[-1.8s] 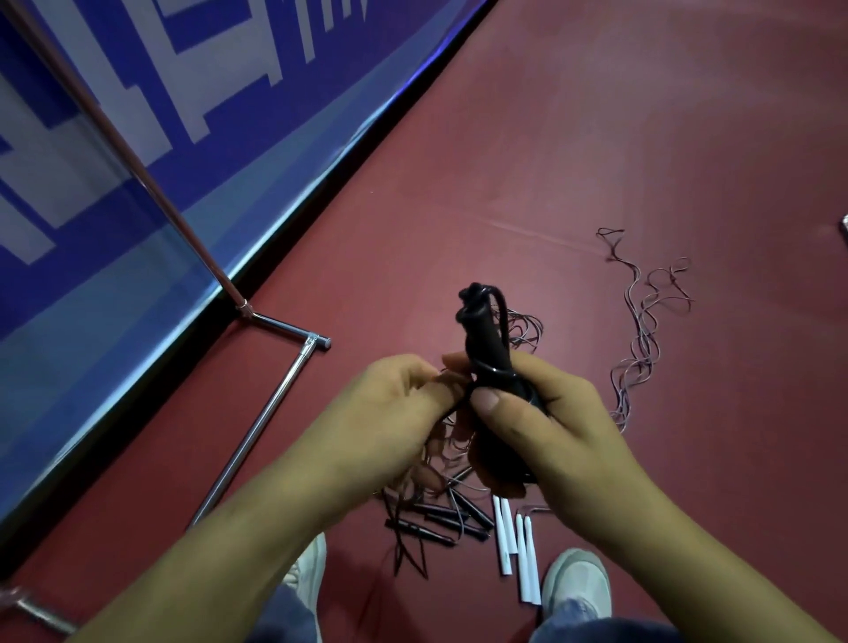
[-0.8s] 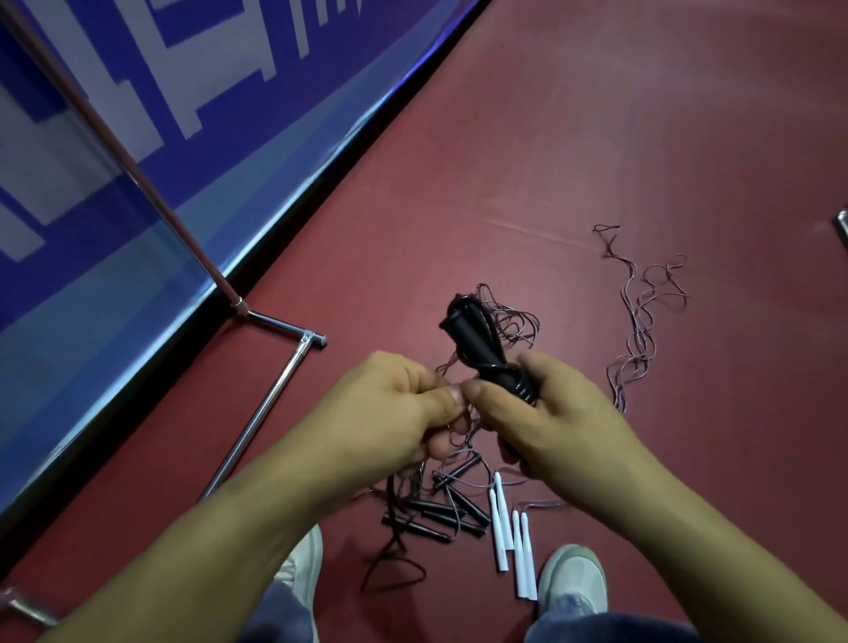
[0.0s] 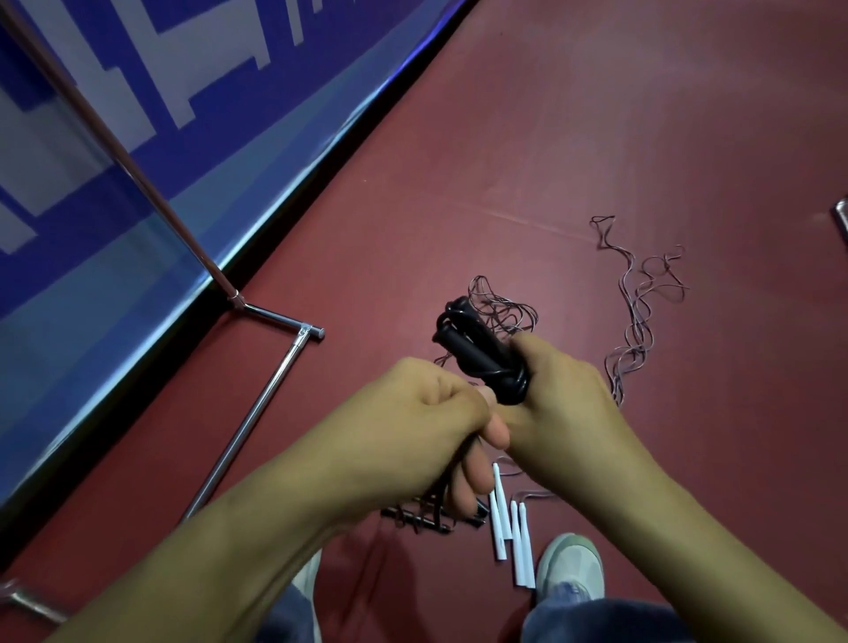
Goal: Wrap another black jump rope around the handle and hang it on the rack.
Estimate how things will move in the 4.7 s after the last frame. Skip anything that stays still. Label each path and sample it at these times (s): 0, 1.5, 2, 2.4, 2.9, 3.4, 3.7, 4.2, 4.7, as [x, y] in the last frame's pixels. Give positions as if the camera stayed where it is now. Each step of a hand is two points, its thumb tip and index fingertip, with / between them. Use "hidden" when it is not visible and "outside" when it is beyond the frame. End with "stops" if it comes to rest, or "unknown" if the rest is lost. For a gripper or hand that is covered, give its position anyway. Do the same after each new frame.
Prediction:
black jump rope: [501, 374] hidden hidden hidden [546, 393] [547, 381] [522, 383] [505, 378] [495, 415]

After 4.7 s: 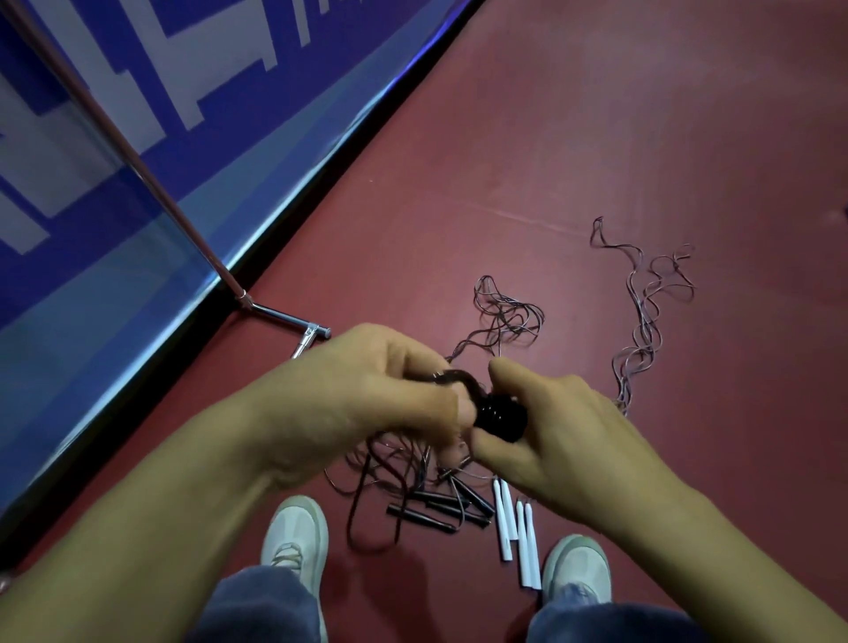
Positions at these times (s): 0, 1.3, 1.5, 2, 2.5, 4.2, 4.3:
black jump rope: [501, 416] [503, 499] [517, 512] [539, 386] [532, 385] hidden [530, 421]
left hand: [476, 416]/[463, 428] [467, 460]/[503, 415] [490, 450]/[524, 408] [490, 377]/[492, 406] [494, 386]/[482, 447] unknown
right hand: [472, 437]/[513, 404] [497, 536]/[486, 493] [519, 522]/[502, 490] [532, 401]/[526, 353] [493, 379]/[512, 366] unknown

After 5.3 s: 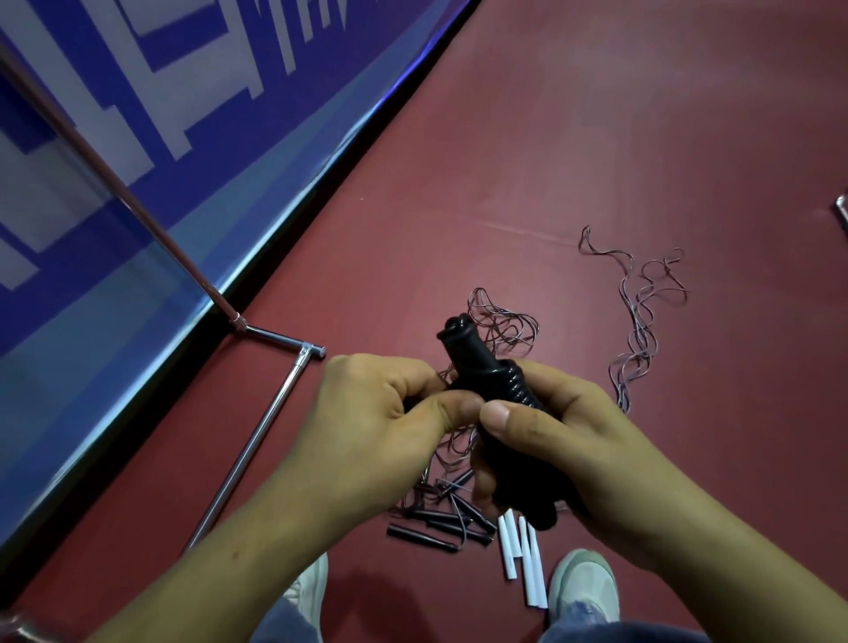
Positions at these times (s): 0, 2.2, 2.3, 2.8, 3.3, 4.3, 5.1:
black jump rope: [510, 422] hidden hidden hidden hidden [499, 508] [536, 427]

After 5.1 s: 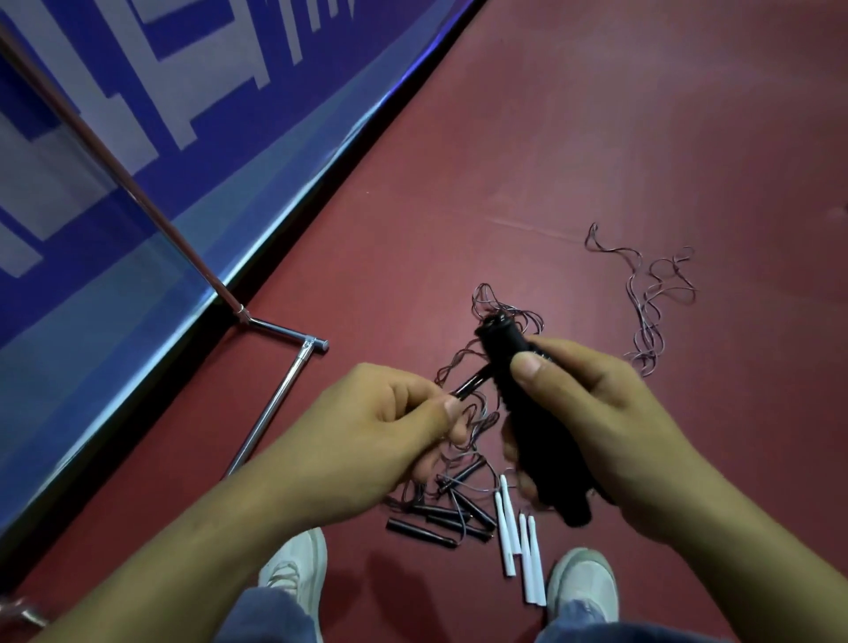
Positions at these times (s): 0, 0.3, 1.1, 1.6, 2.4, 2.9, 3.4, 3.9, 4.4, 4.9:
black jump rope: [537, 424] [507, 411] [486, 494] [486, 478] [486, 453] [497, 448] [524, 477] [518, 483] [514, 447] [508, 439]
left hand: [460, 395]/[465, 445] [458, 415]/[461, 461] [374, 411]/[478, 380] unknown
right hand: [493, 365]/[488, 359] [463, 410]/[454, 397] [424, 472]/[468, 505] unknown

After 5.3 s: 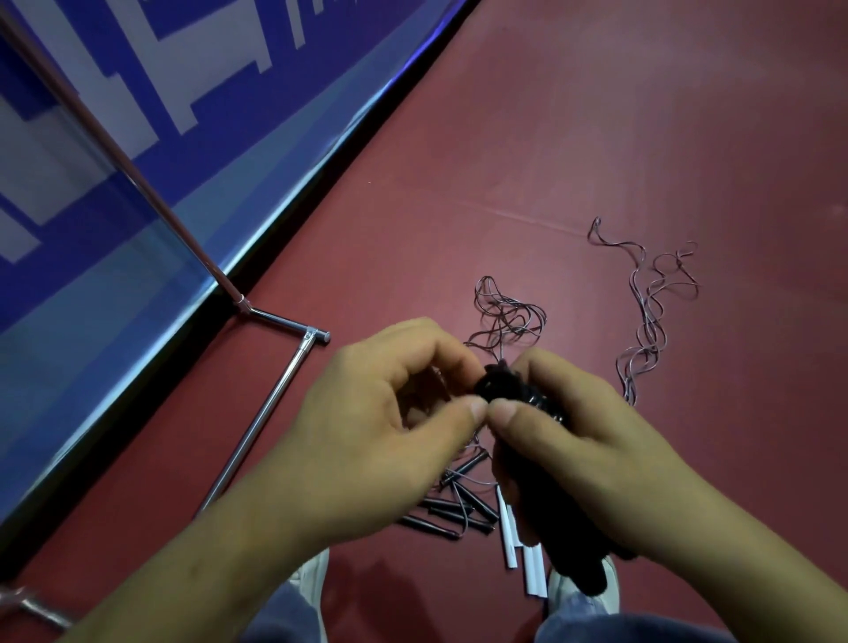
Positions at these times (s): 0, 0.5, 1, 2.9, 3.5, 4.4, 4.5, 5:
black jump rope: [546, 488] [539, 468] [500, 474] hidden hidden [506, 473] [508, 455] [513, 497]
left hand: [486, 406]/[491, 395] [518, 374]/[504, 334] [477, 357]/[483, 343] unknown
right hand: [483, 403]/[511, 413] [517, 362]/[451, 382] [489, 367]/[438, 414] unknown

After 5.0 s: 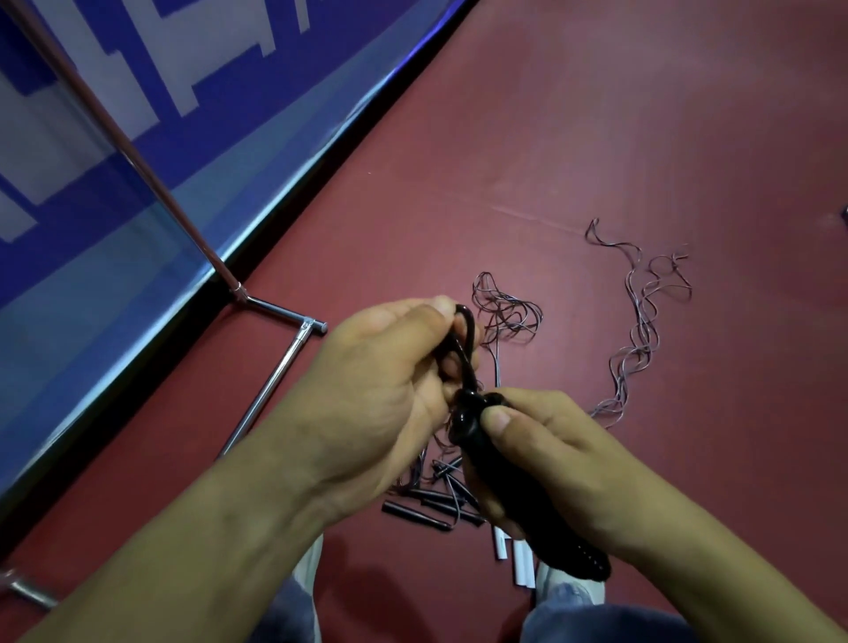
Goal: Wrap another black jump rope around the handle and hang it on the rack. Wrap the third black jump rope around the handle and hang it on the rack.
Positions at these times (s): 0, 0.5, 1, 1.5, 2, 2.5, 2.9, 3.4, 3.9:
black jump rope: [519, 491] [507, 451] [310, 407] hidden hidden hidden hidden hidden hidden
left hand: [449, 301]/[469, 316] [415, 284]/[438, 304] outside unknown
right hand: [481, 414]/[480, 455] [467, 364]/[463, 411] [180, 216]/[199, 281] unknown

